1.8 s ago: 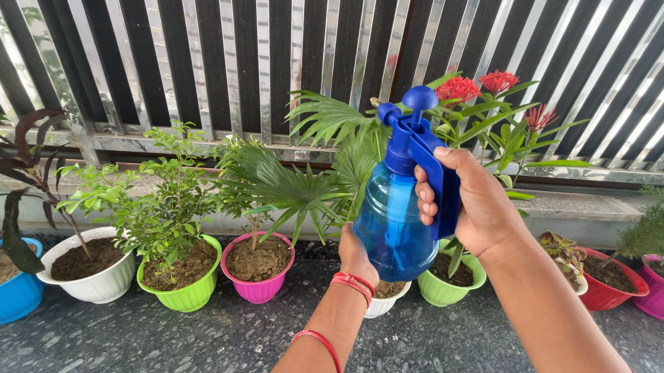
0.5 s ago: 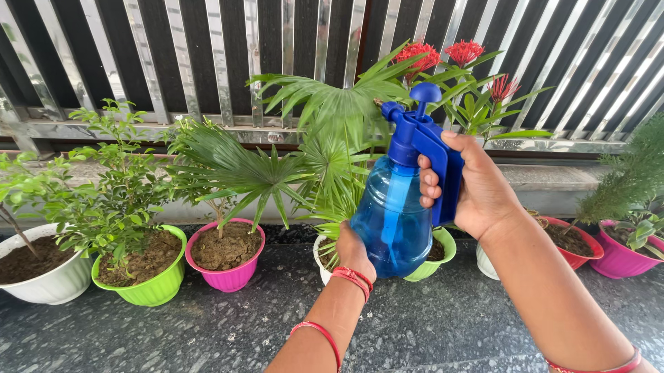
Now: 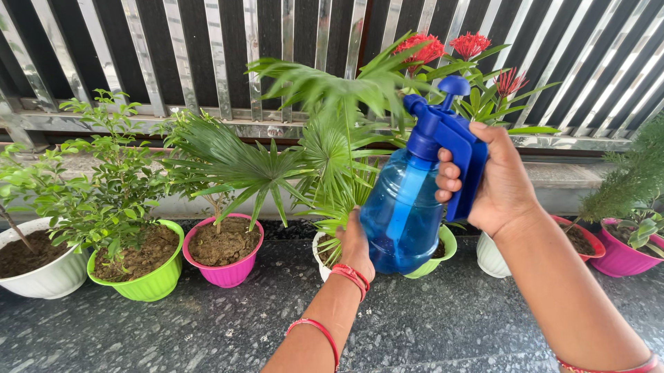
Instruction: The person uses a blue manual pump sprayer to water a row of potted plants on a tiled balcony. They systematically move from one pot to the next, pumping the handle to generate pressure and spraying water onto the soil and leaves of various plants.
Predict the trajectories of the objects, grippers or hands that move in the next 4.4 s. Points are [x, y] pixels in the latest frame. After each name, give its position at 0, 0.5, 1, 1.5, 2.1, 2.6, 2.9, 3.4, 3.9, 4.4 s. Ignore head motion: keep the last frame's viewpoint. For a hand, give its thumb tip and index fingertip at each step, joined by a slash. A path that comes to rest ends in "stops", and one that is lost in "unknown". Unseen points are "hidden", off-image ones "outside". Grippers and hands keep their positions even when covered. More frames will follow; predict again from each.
blue pump sprayer bottle: [412, 184] [410, 204] [378, 212] [368, 220] [343, 227] [323, 225] [324, 225] [334, 219] [319, 220] [301, 223]
left hand: [354, 208]/[355, 218] [356, 225]/[380, 228] [330, 231]/[346, 236] [326, 240]/[341, 254] [300, 240]/[327, 254] [286, 238]/[310, 245] [284, 238]/[311, 245] [293, 232]/[319, 247] [284, 236]/[310, 249] [270, 244]/[292, 245]
right hand: [476, 123]/[453, 153] [457, 147]/[442, 171] [413, 157]/[402, 180] [397, 172]/[390, 191] [375, 162]/[361, 186] [348, 173]/[332, 199] [357, 159]/[340, 187] [361, 154]/[352, 178] [329, 164]/[324, 187] [298, 176]/[297, 195]

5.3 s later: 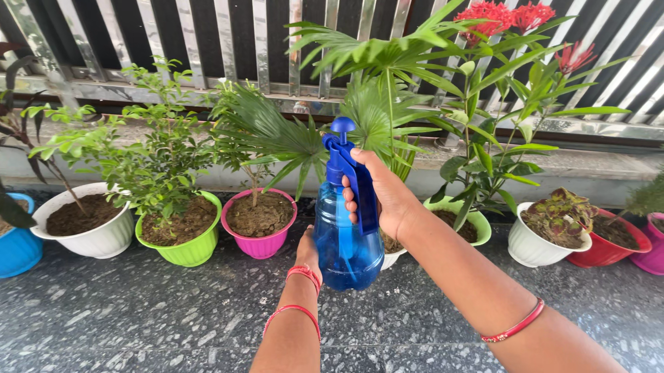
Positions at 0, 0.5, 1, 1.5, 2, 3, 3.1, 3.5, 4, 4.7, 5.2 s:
blue pump sprayer bottle: [345, 207] [372, 218] [374, 221] [376, 227] [374, 228] [398, 229] [401, 230] [407, 230] [408, 233] [398, 236] [399, 237]
left hand: [310, 225]/[334, 227] [340, 230]/[360, 229] [344, 231]/[364, 231] [359, 224]/[375, 233] [352, 225]/[379, 240] [364, 235]/[377, 266] [364, 235]/[378, 269] [362, 239]/[373, 273] [363, 234]/[364, 263] [354, 237]/[359, 267] [352, 238]/[357, 264]
right hand: [354, 152]/[347, 182] [386, 164]/[379, 194] [383, 165]/[377, 198] [369, 166]/[365, 200] [362, 171]/[358, 194] [423, 159]/[417, 187] [426, 162]/[420, 187] [449, 161]/[438, 190] [453, 175]/[443, 198] [441, 180]/[432, 201] [446, 181]/[435, 204]

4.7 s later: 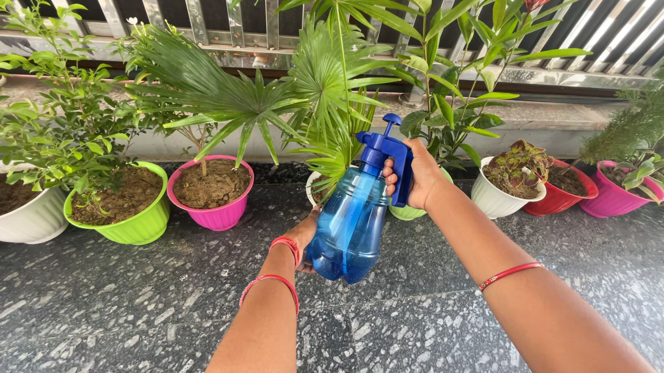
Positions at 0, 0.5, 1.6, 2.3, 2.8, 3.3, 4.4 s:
blue pump sprayer bottle: [361, 200] [362, 201] [367, 196] [381, 215] [384, 199] [371, 199] [358, 216]
left hand: [316, 204]/[325, 234] [315, 205]/[323, 231] [319, 196]/[319, 215] [358, 197]/[350, 205] [384, 205]/[350, 170] [384, 205]/[346, 173] [368, 211]/[342, 193]
right hand: [403, 138]/[394, 161] [408, 139]/[397, 164] [405, 133]/[394, 153] [366, 159]/[368, 182] [375, 147]/[375, 168] [364, 138]/[364, 170] [320, 176]/[333, 199]

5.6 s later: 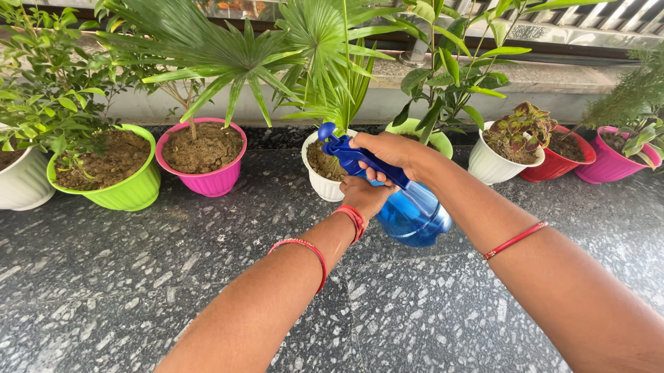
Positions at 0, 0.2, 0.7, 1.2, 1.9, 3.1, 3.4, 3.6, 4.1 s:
blue pump sprayer bottle: [388, 193] [392, 195] [397, 196] [405, 197] [403, 201] [416, 204] [416, 204] [406, 197] [397, 188]
left hand: [398, 189]/[364, 180] [402, 190]/[363, 183] [404, 190]/[361, 185] [410, 196]/[371, 185] [401, 197]/[388, 195] [418, 202]/[377, 190] [418, 200]/[383, 187] [411, 199]/[380, 177] [404, 190]/[369, 165]
right hand: [352, 143]/[365, 165] [362, 142]/[374, 167] [366, 139]/[379, 169] [368, 153]/[383, 178] [366, 153]/[380, 177] [384, 151]/[397, 176] [395, 148]/[399, 170] [394, 137]/[397, 162] [387, 133]/[388, 155]

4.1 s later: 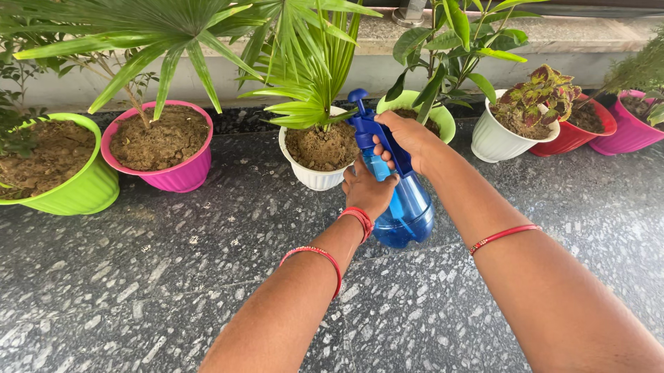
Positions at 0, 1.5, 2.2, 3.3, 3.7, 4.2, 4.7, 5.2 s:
blue pump sprayer bottle: [388, 178] [402, 197] [365, 189] [364, 181] [386, 192] [404, 187] [422, 185] [420, 187]
left hand: [397, 180]/[356, 152] [408, 191]/[388, 184] [358, 187]/[339, 155] [375, 167]/[337, 148] [392, 177]/[365, 162] [409, 187]/[364, 158] [424, 198]/[380, 157] [425, 193]/[380, 151]
right hand: [375, 114]/[377, 140] [361, 138]/[377, 163] [321, 130]/[335, 153] [321, 128]/[338, 151] [339, 144]/[348, 162] [356, 141]/[372, 161] [372, 136]/[392, 157] [380, 130]/[393, 153]

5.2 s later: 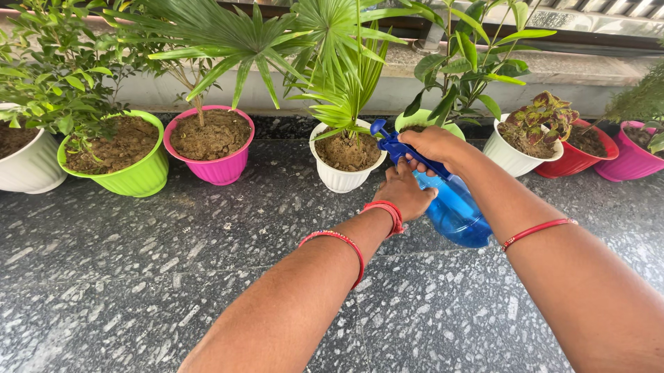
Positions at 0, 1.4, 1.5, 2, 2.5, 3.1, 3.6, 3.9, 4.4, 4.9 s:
blue pump sprayer bottle: [433, 189] [410, 199] [413, 198] [408, 195] [401, 177] [418, 181] [432, 207] [424, 190] [414, 150] [409, 161]
left hand: [437, 194]/[398, 157] [421, 193]/[380, 162] [423, 190]/[380, 159] [419, 181]/[379, 149] [422, 180]/[381, 134] [430, 149]/[379, 146] [442, 185]/[404, 172] [430, 170]/[391, 156] [430, 154]/[382, 142] [436, 160]/[377, 151]
right hand: [399, 137]/[410, 158] [396, 134]/[401, 160] [396, 138]/[401, 160] [386, 130]/[395, 156] [402, 114]/[404, 141] [408, 130]/[417, 153] [429, 161]/[436, 187] [408, 148]/[409, 170] [408, 97]/[409, 121] [410, 105]/[409, 126]

